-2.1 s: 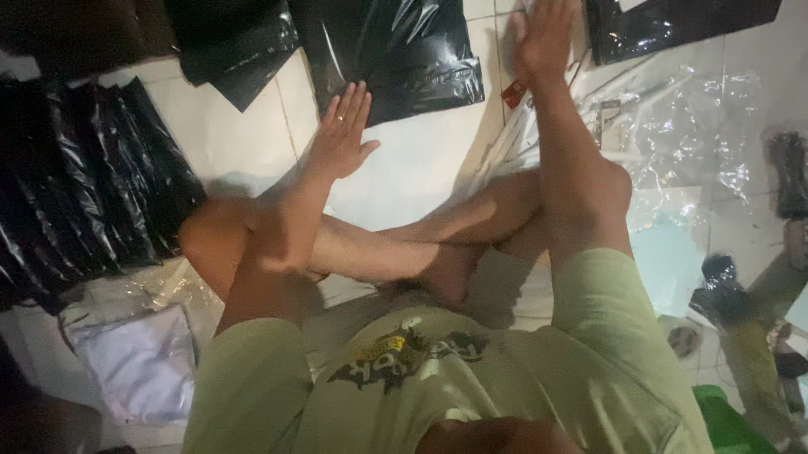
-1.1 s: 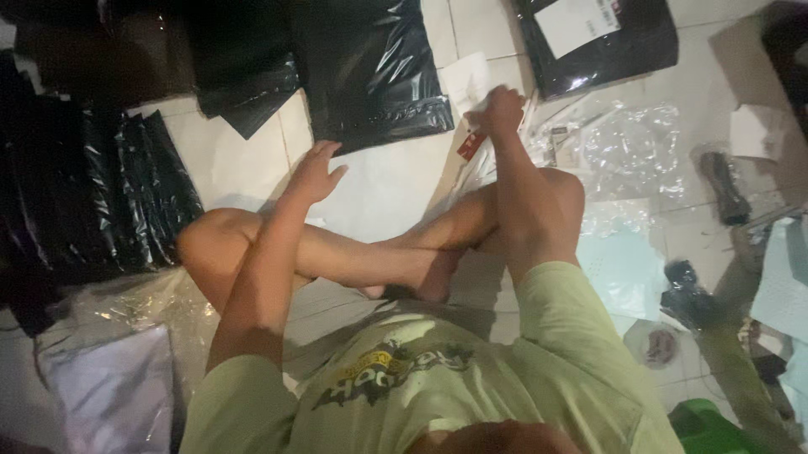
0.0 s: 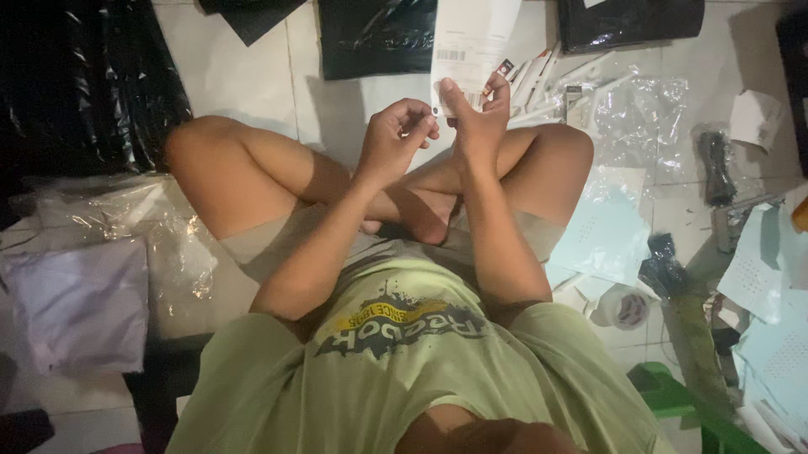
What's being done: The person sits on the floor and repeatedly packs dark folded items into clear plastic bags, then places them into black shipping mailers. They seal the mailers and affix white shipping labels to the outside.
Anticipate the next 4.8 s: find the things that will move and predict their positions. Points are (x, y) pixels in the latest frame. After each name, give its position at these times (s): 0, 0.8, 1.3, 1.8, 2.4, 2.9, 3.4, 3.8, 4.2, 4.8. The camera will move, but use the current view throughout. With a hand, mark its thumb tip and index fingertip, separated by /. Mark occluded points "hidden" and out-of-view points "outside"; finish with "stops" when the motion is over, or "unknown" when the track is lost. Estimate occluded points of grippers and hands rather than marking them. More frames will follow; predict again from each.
black shipping mailer: (381, 35) (381, 35) (381, 35) (381, 35) (381, 35) (381, 35) (381, 35) outside (112, 197) outside
white shipping label: (473, 44) (431, 106) (367, 54) (460, 27) outside outside outside outside (323, 101) (248, 441)
label backing sheet: hidden (446, 119) (625, 68) hidden hidden hidden hidden hidden hidden hidden
left hand: (432, 120)/(433, 120) (382, 136)/(383, 125) (389, 86)/(387, 86) (435, 59)/(429, 43) outside outside outside outside (267, 138)/(224, 108) outside
right hand: (449, 83)/(479, 72) (495, 97)/(486, 96) (656, 101)/(646, 95) (424, 97)/(421, 82) outside outside outside outside (363, 41)/(358, 16) (223, 405)/(211, 366)

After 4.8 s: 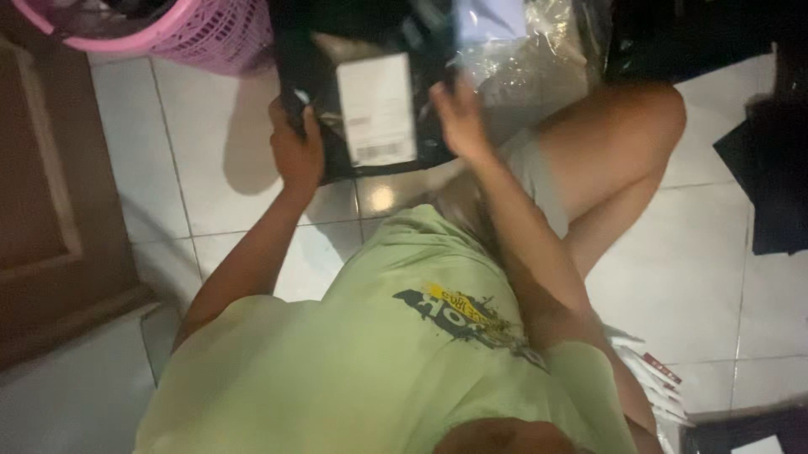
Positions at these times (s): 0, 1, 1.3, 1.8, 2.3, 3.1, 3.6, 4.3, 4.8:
black shipping mailer: (366, 78) outside stops
white shipping label: (376, 110) hidden hidden hidden hidden (385, 16) (385, 16) hidden hidden
dark folded item in clear bag: outside outside outside outside (788, 192) (717, 164) (747, 169) (766, 210) (765, 208)
white shipping label: outside outside outside outside (778, 190) outside outside stops
left hand: (308, 109)/(285, 95) outside (755, 293)/outside (758, 283)/(797, 288) (788, 157)/(757, 175) (697, 146)/(709, 112) (712, 193)/(755, 151) outside unknown
right hand: (433, 83)/(457, 63) outside outside outside (770, 199)/(766, 205) outside (802, 222)/outside (800, 236)/outside (806, 238)/outside

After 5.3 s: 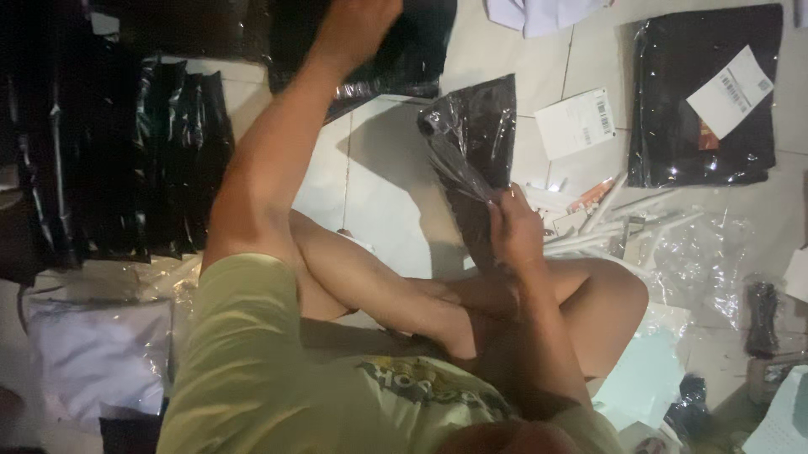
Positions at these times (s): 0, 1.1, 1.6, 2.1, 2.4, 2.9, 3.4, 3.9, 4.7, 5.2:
dark folded item in clear bag: (477, 158) (459, 218) (448, 199) (441, 244) (439, 230) (436, 249) (440, 239) hidden hidden hidden
black shipping mailer: hidden (406, 151) (473, 135) (445, 188) (448, 191) (443, 207) (446, 192) (439, 175) (435, 182) (435, 193)
right hand: (492, 203)/(493, 196) (474, 209)/(476, 206) (475, 194)/(474, 198) (444, 252)/(460, 223) (452, 234)/(456, 222) (448, 245)/(448, 236) (458, 231)/(462, 221) (438, 199)/(442, 181) (496, 198)/(502, 200) (456, 212)/(453, 210)

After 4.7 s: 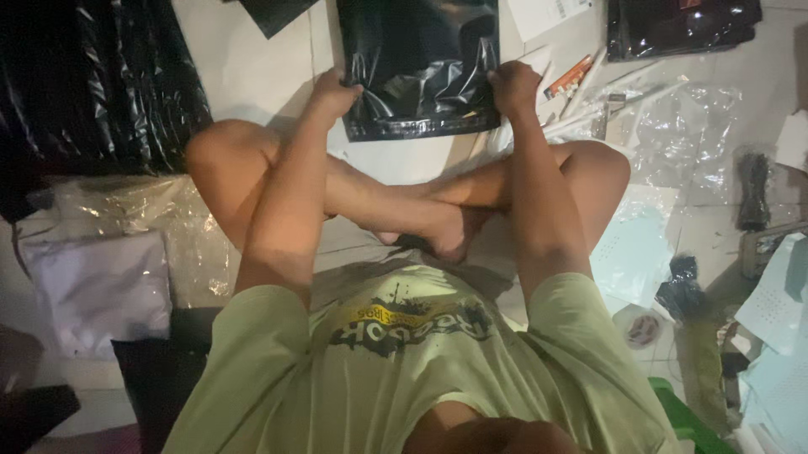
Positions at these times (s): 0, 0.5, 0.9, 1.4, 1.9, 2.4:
black shipping mailer: (420, 61) (422, 72) (429, 73) (425, 77) (422, 75) (431, 70)
mailer adhesive liner strip: hidden hidden (416, 124) (459, 126) (593, 89) hidden
left hand: (360, 90)/(350, 84) (357, 108)/(352, 108) (358, 113)/(350, 115) (353, 114)/(344, 112) (333, 94)/(332, 89) (368, 118)/(379, 111)
right hand: (489, 75)/(495, 77) (444, 90)/(441, 87) (366, 124)/(368, 113) (472, 127)/(475, 118) (601, 99)/(600, 84) (517, 111)/(512, 105)

